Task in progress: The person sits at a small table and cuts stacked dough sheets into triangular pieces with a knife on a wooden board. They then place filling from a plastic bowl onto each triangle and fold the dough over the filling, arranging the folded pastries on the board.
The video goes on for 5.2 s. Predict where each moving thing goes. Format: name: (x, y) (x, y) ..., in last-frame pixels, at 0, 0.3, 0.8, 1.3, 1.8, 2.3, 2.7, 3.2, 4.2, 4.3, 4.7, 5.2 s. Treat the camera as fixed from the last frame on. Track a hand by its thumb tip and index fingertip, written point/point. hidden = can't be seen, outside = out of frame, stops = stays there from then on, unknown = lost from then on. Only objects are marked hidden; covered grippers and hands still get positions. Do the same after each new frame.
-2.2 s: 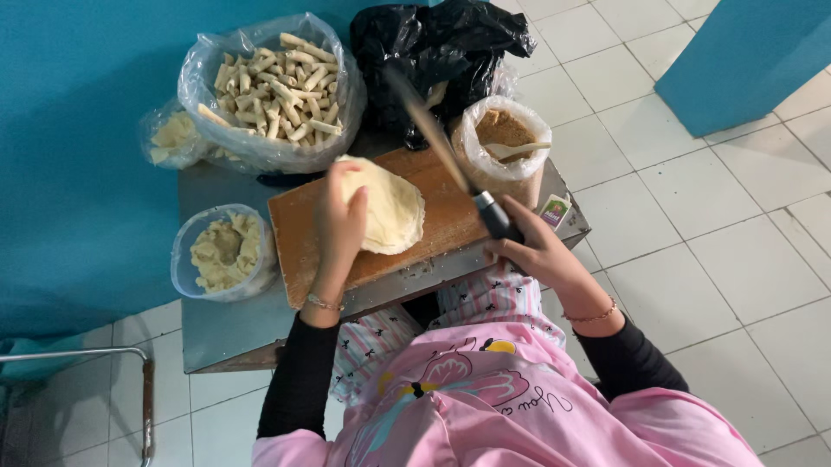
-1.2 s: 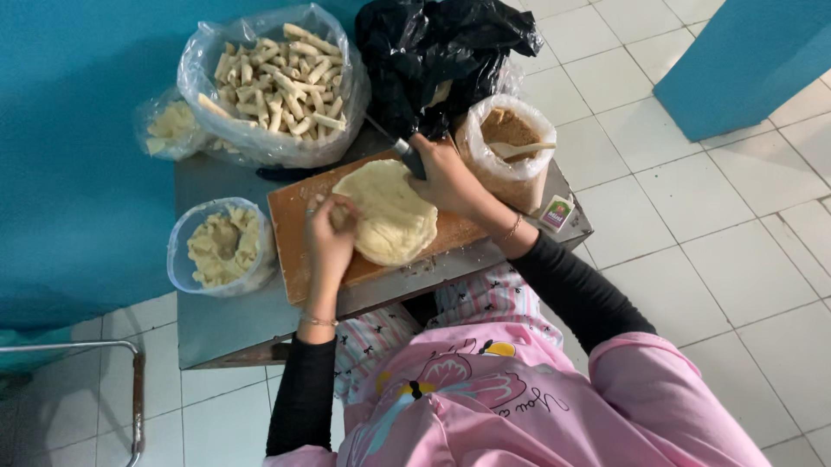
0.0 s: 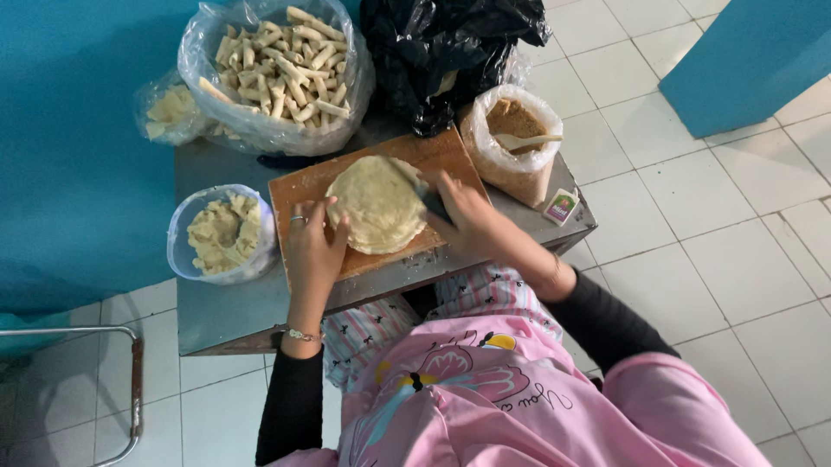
black-handled kitchen knife: (422, 192) (396, 197) (387, 199) (386, 206) (387, 201) (399, 191) (410, 201) (421, 199) (441, 206) (445, 209) (452, 218) (502, 252)
stack of dough sheets: (377, 205) (430, 193) stops
left hand: (345, 223)/(333, 205) (350, 217)/(336, 198) (349, 216)/(337, 197) (345, 198)/(373, 160) (352, 195)/(386, 183) (369, 176)/(396, 170) (371, 202)/(402, 184) (381, 196)/(410, 179) (389, 194)/(419, 173) (388, 197)/(420, 178) (391, 199)/(422, 176) (397, 197)/(422, 173)
right hand: (423, 216)/(425, 182) (425, 249)/(412, 197) (420, 252)/(406, 199) (420, 255)/(403, 201) (414, 244)/(399, 193) (427, 234)/(413, 186) (443, 249)/(426, 198) (459, 245)/(445, 197) (487, 261)/(468, 207) (495, 271)/(476, 216) (503, 274)/(484, 231) (555, 309)/(537, 259)

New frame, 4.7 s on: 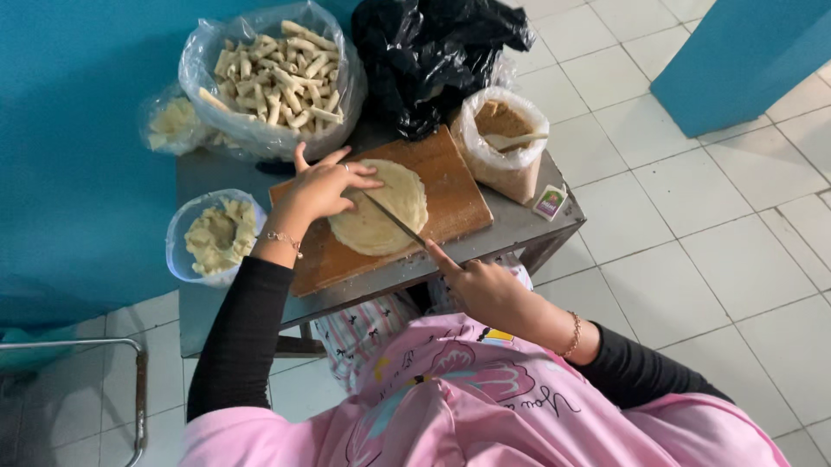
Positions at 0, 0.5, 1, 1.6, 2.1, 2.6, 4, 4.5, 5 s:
black-handled kitchen knife: (406, 230) (454, 263) (405, 212) (392, 205) (427, 231) (446, 209) (414, 210) (434, 201) (443, 165)
stack of dough sheets: (378, 208) (378, 208) (378, 208) (378, 208) (378, 208) (378, 208) (410, 181) (431, 168) (441, 166)
cut stack of dough sheets: hidden hidden hidden hidden hidden hidden (352, 238) (357, 225) (371, 169)
left hand: (351, 211)/(381, 188) (357, 210)/(382, 185) (345, 194)/(378, 168) (368, 212)/(390, 185) (371, 208)/(393, 181) (359, 196)/(339, 185) (320, 233)/(319, 223) (325, 233)/(320, 224) (334, 186)/(324, 174)
right hand: (460, 285)/(438, 242) (507, 320)/(489, 269) (442, 259)/(424, 212) (424, 245)/(407, 202) (485, 290)/(464, 239) (490, 251)/(467, 206) (450, 246)/(431, 209) (470, 241)/(447, 197) (481, 224)/(467, 174)

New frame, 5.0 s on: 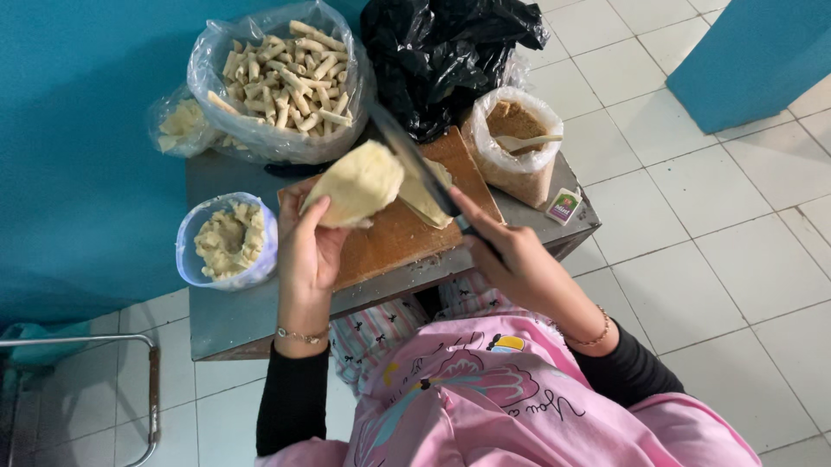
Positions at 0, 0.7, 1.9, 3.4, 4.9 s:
black-handled kitchen knife: (430, 182) (385, 239) (390, 246) (414, 255) (477, 264)
cut stack of dough sheets: (356, 185) (357, 229) (367, 224) (367, 224) (382, 208)
left hand: (321, 201)/(311, 188) (332, 245)/(319, 239) (354, 249)/(379, 220) (354, 232)/(334, 215) (371, 206)/(355, 194)
right hand: (470, 244)/(455, 191) (429, 286)/(406, 240) (440, 293)/(404, 246) (481, 310)/(454, 264) (530, 306)/(496, 262)

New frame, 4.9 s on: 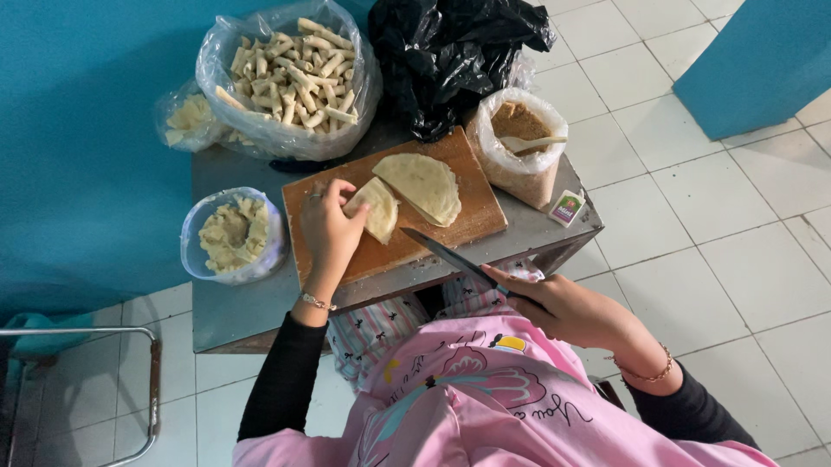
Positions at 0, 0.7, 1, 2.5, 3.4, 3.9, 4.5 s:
black-handled kitchen knife: (467, 266) (472, 262) (474, 266) (470, 260) (480, 257) (563, 192) (551, 202)
cut stack of dough sheets: (375, 209) (386, 205) (292, 293) (285, 290) (290, 287) (277, 291) (277, 291)
left hand: (366, 207)/(349, 194) (390, 212)/(364, 196) (288, 298)/(276, 263) (272, 325)/(288, 299) (286, 275)/(273, 251) (446, 212)/(460, 205) (445, 212)/(444, 213)
right hand: (519, 308)/(487, 264) (523, 302)/(489, 260) (522, 304)/(489, 263) (519, 299)/(489, 259) (529, 293)/(497, 252) (594, 253)/(583, 197) (580, 254)/(568, 201)

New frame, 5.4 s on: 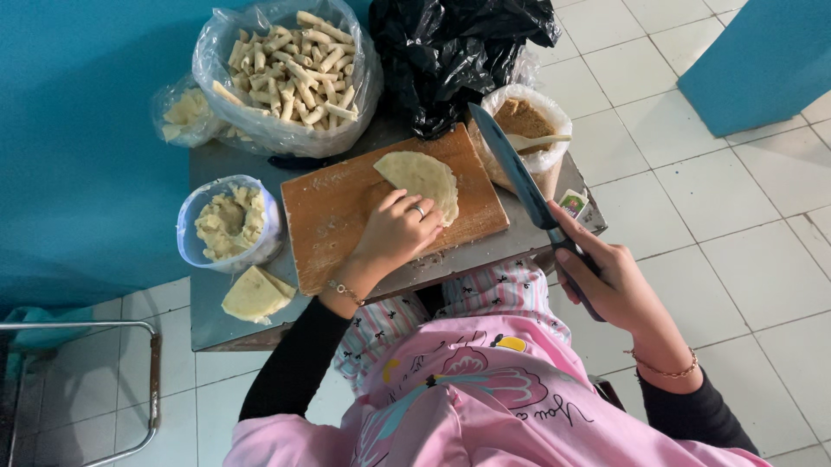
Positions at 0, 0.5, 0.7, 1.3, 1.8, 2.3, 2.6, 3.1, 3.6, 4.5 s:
black-handled kitchen knife: (535, 205) (533, 204) (541, 198) (603, 170) (473, 234) (436, 237) (435, 240) (433, 236) (431, 234) (441, 251)
stack of dough sheets: (423, 182) (417, 170) (426, 144) (486, 135) (410, 220) stops
left hand: (438, 229)/(435, 217) (413, 174)/(416, 174) (406, 123)/(409, 126) (471, 122)/(464, 128) (364, 235)/(366, 231) (380, 219)/(389, 203) (402, 226)/(428, 203) (396, 227)/(425, 208) (398, 229)/(427, 205) (404, 237)/(429, 217)
right hand: (562, 256)/(550, 200) (563, 255)/(550, 201) (570, 250)/(561, 199) (617, 231)/(619, 176) (509, 276)/(489, 229) (473, 298)/(460, 241) (476, 302)/(458, 243) (472, 286)/(452, 237) (473, 290)/(456, 235) (486, 309)/(467, 253)

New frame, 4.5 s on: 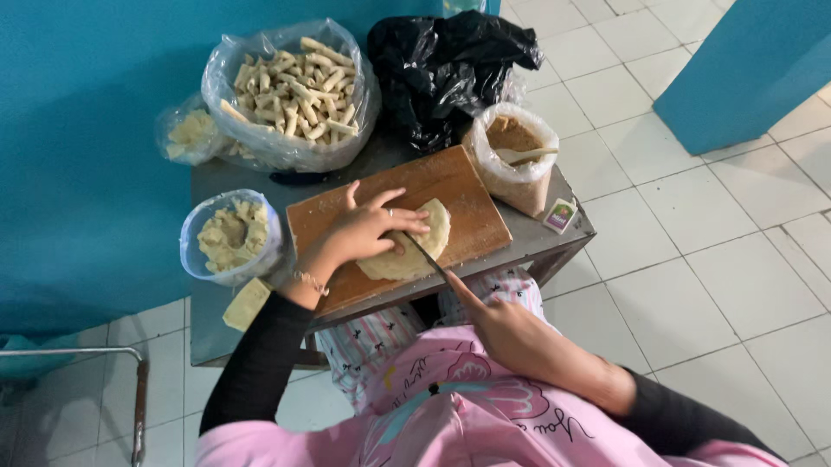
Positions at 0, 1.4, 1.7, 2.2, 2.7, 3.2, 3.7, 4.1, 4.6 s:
black-handled kitchen knife: (435, 265) (349, 172) stops
stack of dough sheets: (413, 246) (404, 246) (402, 248) (380, 261) (324, 274) (372, 269) (366, 263) (297, 298) (263, 317)
left hand: (397, 254)/(422, 234) (398, 251)/(375, 228) (393, 256)/(374, 232) (375, 264)/(367, 249) (323, 282)/(308, 276) (357, 253)/(364, 243) (368, 271)/(357, 244) (285, 307)/(281, 280) (251, 321)/(248, 294)
right hand: (481, 323)/(460, 267) (415, 228)/(395, 207) (417, 239)/(401, 213) (414, 243)/(385, 219) (420, 235)/(405, 223) (380, 265)/(358, 240) (372, 260)/(361, 236) (399, 223)/(387, 204) (408, 234)/(404, 219)

